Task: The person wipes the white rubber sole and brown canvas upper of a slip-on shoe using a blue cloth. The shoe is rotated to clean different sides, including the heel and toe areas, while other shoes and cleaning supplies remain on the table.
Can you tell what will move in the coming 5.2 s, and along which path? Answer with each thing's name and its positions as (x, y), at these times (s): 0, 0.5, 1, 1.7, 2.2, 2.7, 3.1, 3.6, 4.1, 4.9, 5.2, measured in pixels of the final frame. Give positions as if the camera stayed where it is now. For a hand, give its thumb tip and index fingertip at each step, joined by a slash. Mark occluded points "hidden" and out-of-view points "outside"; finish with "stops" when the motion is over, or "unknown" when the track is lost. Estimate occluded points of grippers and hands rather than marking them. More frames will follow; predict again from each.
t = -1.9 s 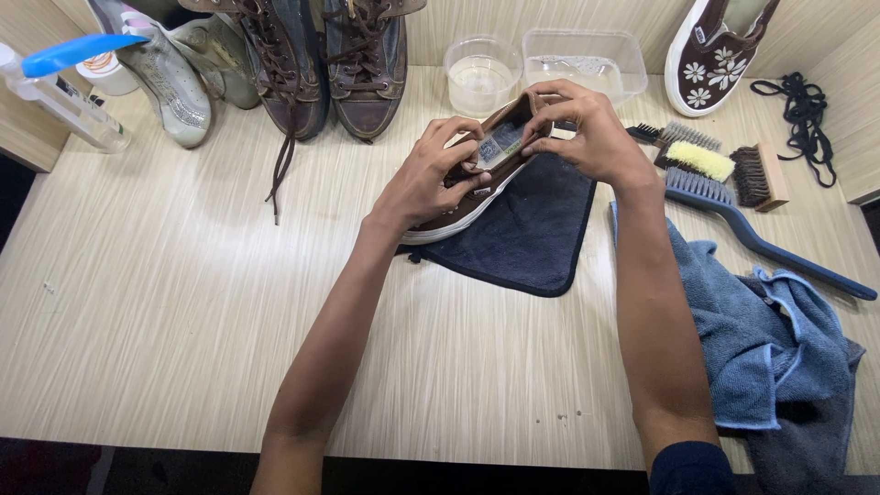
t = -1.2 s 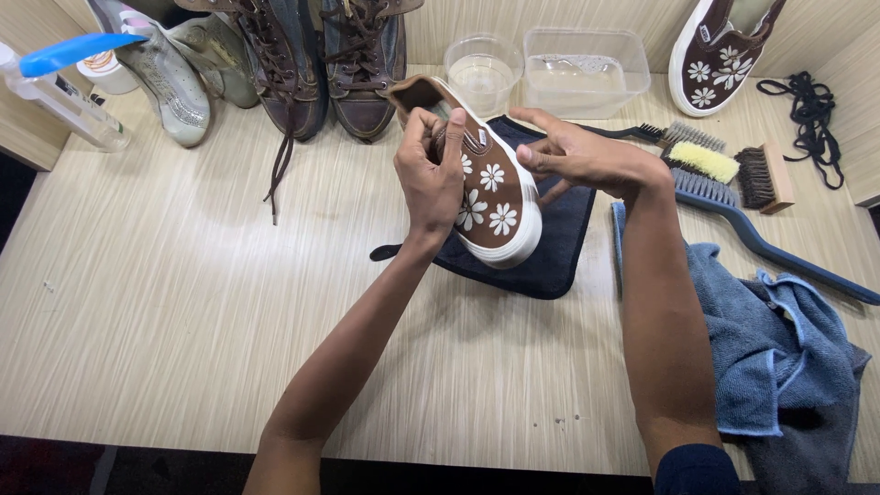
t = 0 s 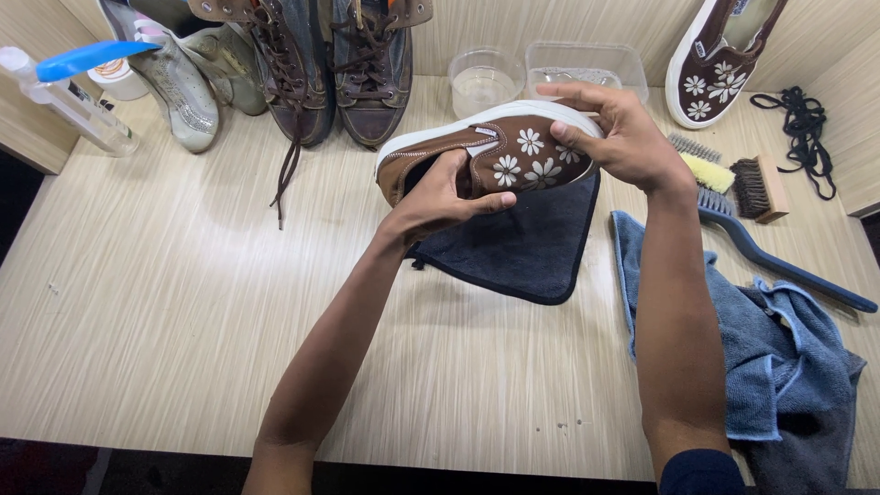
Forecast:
brown slip-on shoe with white flowers: (492, 155) (484, 174) (460, 166) (502, 187) (503, 193) (501, 194) (500, 193) (508, 160) (524, 153) (508, 186) (514, 187)
left hand: (516, 196)/(512, 151) (445, 140)/(511, 143) (501, 168)/(505, 170) (499, 186)/(496, 157) (500, 191)/(487, 160) (503, 195)/(485, 162) (507, 232)/(488, 163) (513, 173)/(500, 139) (482, 233)/(466, 204) (485, 214)/(480, 197) (498, 188)/(497, 180)
right hand: (551, 130)/(537, 93) (556, 70)/(527, 96) (571, 67)/(546, 115) (525, 157)/(530, 157) (528, 179)/(527, 165) (528, 182)/(525, 168) (529, 181)/(526, 168) (578, 69)/(574, 73) (592, 91)/(589, 90) (564, 173)/(571, 163) (565, 156)/(562, 148)

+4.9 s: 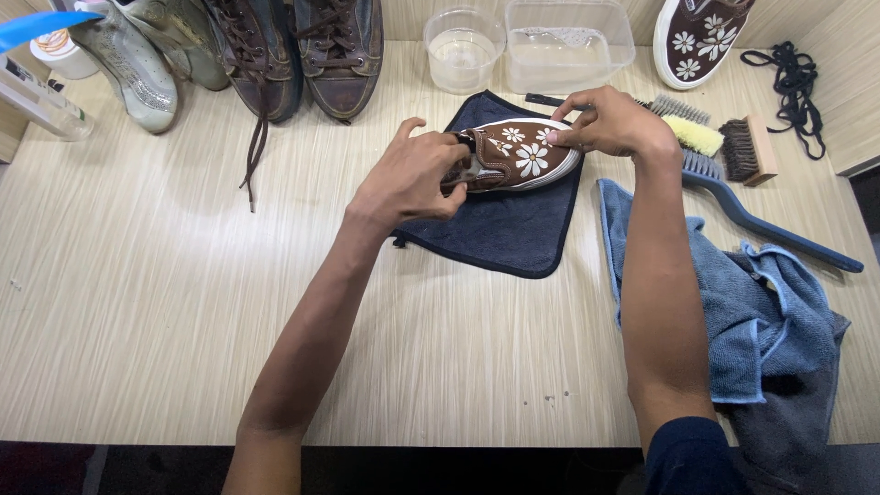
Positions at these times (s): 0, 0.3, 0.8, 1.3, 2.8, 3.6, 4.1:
brown slip-on shoe with white flowers: (488, 157) (494, 158) (491, 170) (489, 147) (473, 151) (446, 137) (442, 135)
light blue microfiber cloth: (736, 302) (736, 302) (736, 302) (736, 302) (736, 302) (640, 212) (592, 158)
left hand: (464, 187)/(459, 169) (477, 159)/(475, 151) (458, 153)/(456, 151) (473, 157)/(445, 161) (387, 128)/(421, 121) (357, 141)/(381, 121) (361, 139)/(379, 118)
right hand: (547, 141)/(554, 129) (547, 122)/(544, 113) (486, 159)/(498, 105) (519, 128)/(478, 110) (552, 107)/(540, 105) (707, 93)/(645, 120) (620, 57)/(605, 54)

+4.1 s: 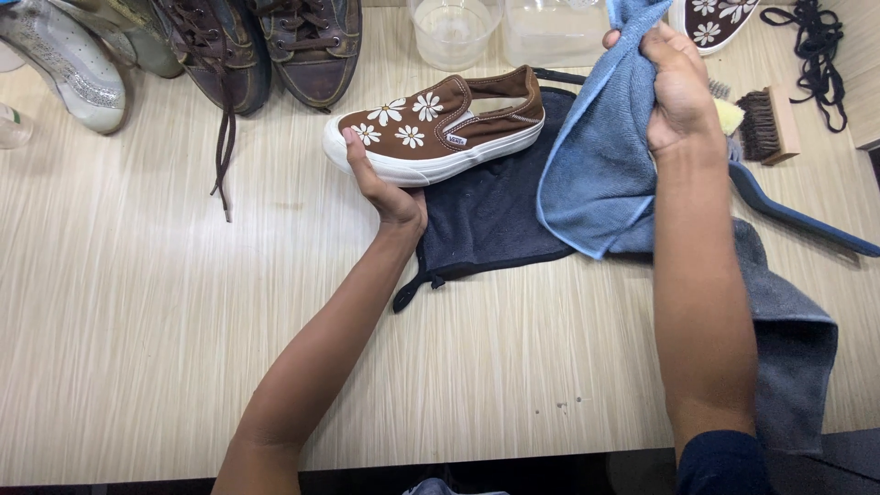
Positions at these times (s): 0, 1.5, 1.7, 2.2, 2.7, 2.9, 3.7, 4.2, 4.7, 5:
brown slip-on shoe with white flowers: (437, 127) (442, 130) (442, 136) (440, 130) (442, 130) (444, 129) (443, 125) (440, 118) (452, 120) (465, 127)
light blue microfiber cloth: (608, 151) (588, 126) (602, 126) (586, 120) (588, 130) (586, 127) (582, 123) (586, 129) (602, 178) (598, 179)
left hand: (345, 138)/(364, 108) (355, 132)/(375, 105) (357, 135)/(377, 109) (358, 136)/(380, 108) (353, 137)/(378, 106) (348, 138)/(377, 104) (348, 137)/(375, 102) (368, 112)/(336, 103) (455, 157)/(395, 125) (479, 172)/(427, 111)
right hand: (640, 29)/(623, 27) outside outside outside outside/(601, 3) outside (543, 11)/(541, 9) outside (516, 123)/(511, 118) (512, 138)/(514, 132)

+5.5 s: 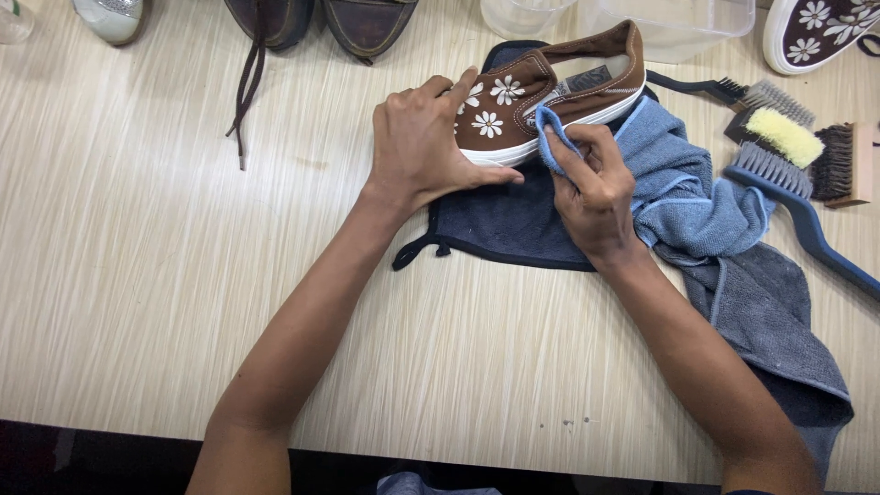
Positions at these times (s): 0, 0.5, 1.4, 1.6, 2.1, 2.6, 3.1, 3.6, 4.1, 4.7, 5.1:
brown slip-on shoe with white flowers: (529, 103) (524, 95) (525, 99) (525, 105) (523, 105) (506, 104) (508, 99) (513, 104) (520, 103) stops
light blue microfiber cloth: (667, 186) (656, 183) (684, 190) (685, 192) (693, 187) (699, 191) (692, 193) (691, 197) (686, 193) (695, 193) (682, 193)
left hand: (526, 183)/(473, 70) (529, 174)/(461, 99) (515, 177)/(480, 93) (505, 182)/(476, 87) (497, 184)/(474, 86) (484, 180)/(458, 84) (494, 178)/(463, 88) (503, 180)/(467, 104) (507, 172)/(532, 66) (521, 172)/(508, 52) (518, 172)/(508, 42)
right hand: (554, 147)/(545, 129) (555, 148)/(534, 131) (573, 127)/(573, 121) (567, 132)/(569, 124) (592, 132)/(585, 112) (611, 131)/(602, 100) (575, 127)/(573, 105) (551, 130)/(564, 114) (547, 144)/(541, 134) (571, 122)/(571, 113) (547, 143)/(542, 130)

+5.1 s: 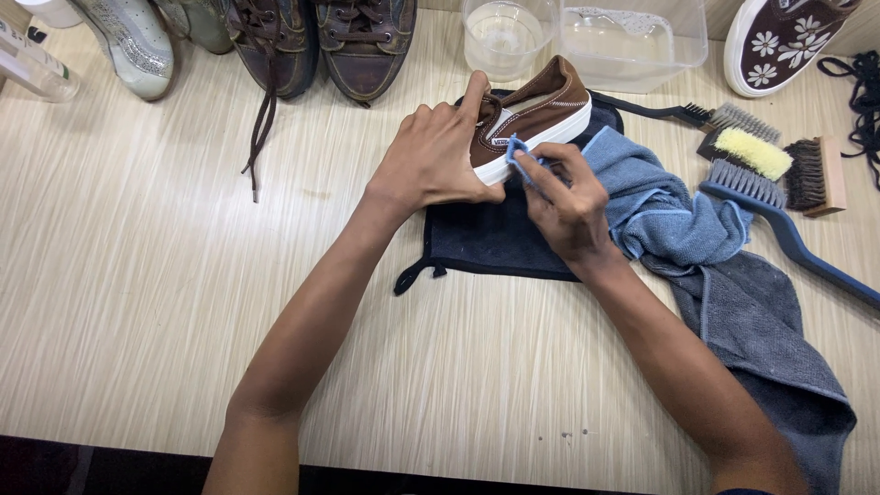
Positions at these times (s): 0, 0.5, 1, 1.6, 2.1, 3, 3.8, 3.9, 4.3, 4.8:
light blue microfiber cloth: (649, 203) (667, 212) (664, 207) (663, 206) (660, 202) (667, 206) (669, 208) stops
right hand: (526, 166)/(519, 154) (556, 143)/(553, 134) (550, 146)/(548, 135) (541, 145)/(540, 130) (551, 144)/(548, 132) (550, 139)/(548, 128) (554, 138)/(554, 127) (556, 136)/(556, 126) (559, 138)/(560, 126) (545, 155)/(545, 140)

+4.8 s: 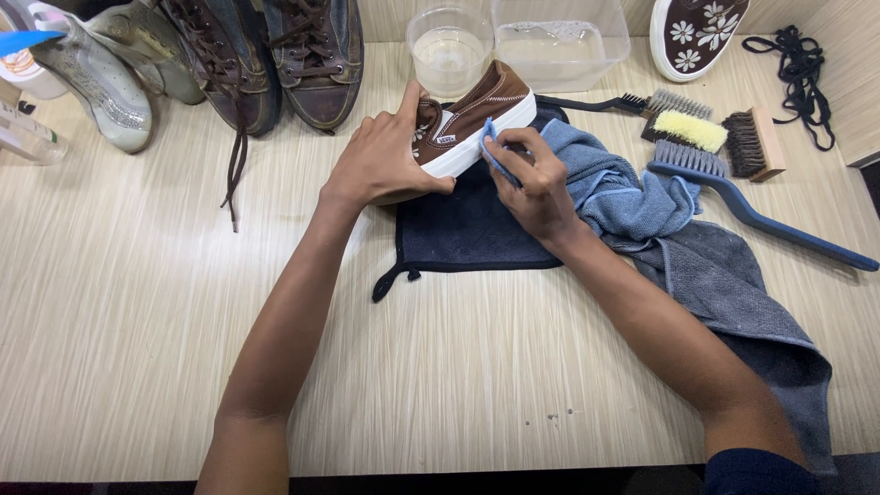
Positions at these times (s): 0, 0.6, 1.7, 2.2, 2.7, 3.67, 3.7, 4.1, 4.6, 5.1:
brown slip-on shoe with white flowers: (448, 132) (453, 138) (451, 137) (451, 140) (446, 137) (427, 139) (427, 139) (428, 142) (437, 144) (435, 145)
left hand: (457, 188)/(425, 96) (466, 201)/(433, 118) (460, 196)/(428, 115) (465, 197)/(430, 117) (461, 197)/(429, 117) (426, 198)/(402, 105) (426, 198)/(403, 106) (430, 198)/(410, 110) (443, 210)/(416, 118) (444, 206)/(416, 114)
right hand: (492, 153)/(488, 139) (509, 133)/(504, 125) (510, 141)/(503, 133) (517, 130)/(513, 123) (523, 124)/(517, 116) (515, 129)/(513, 117) (512, 133)/(510, 121) (506, 132)/(504, 121) (492, 147)/(487, 139) (493, 146)/(489, 137)

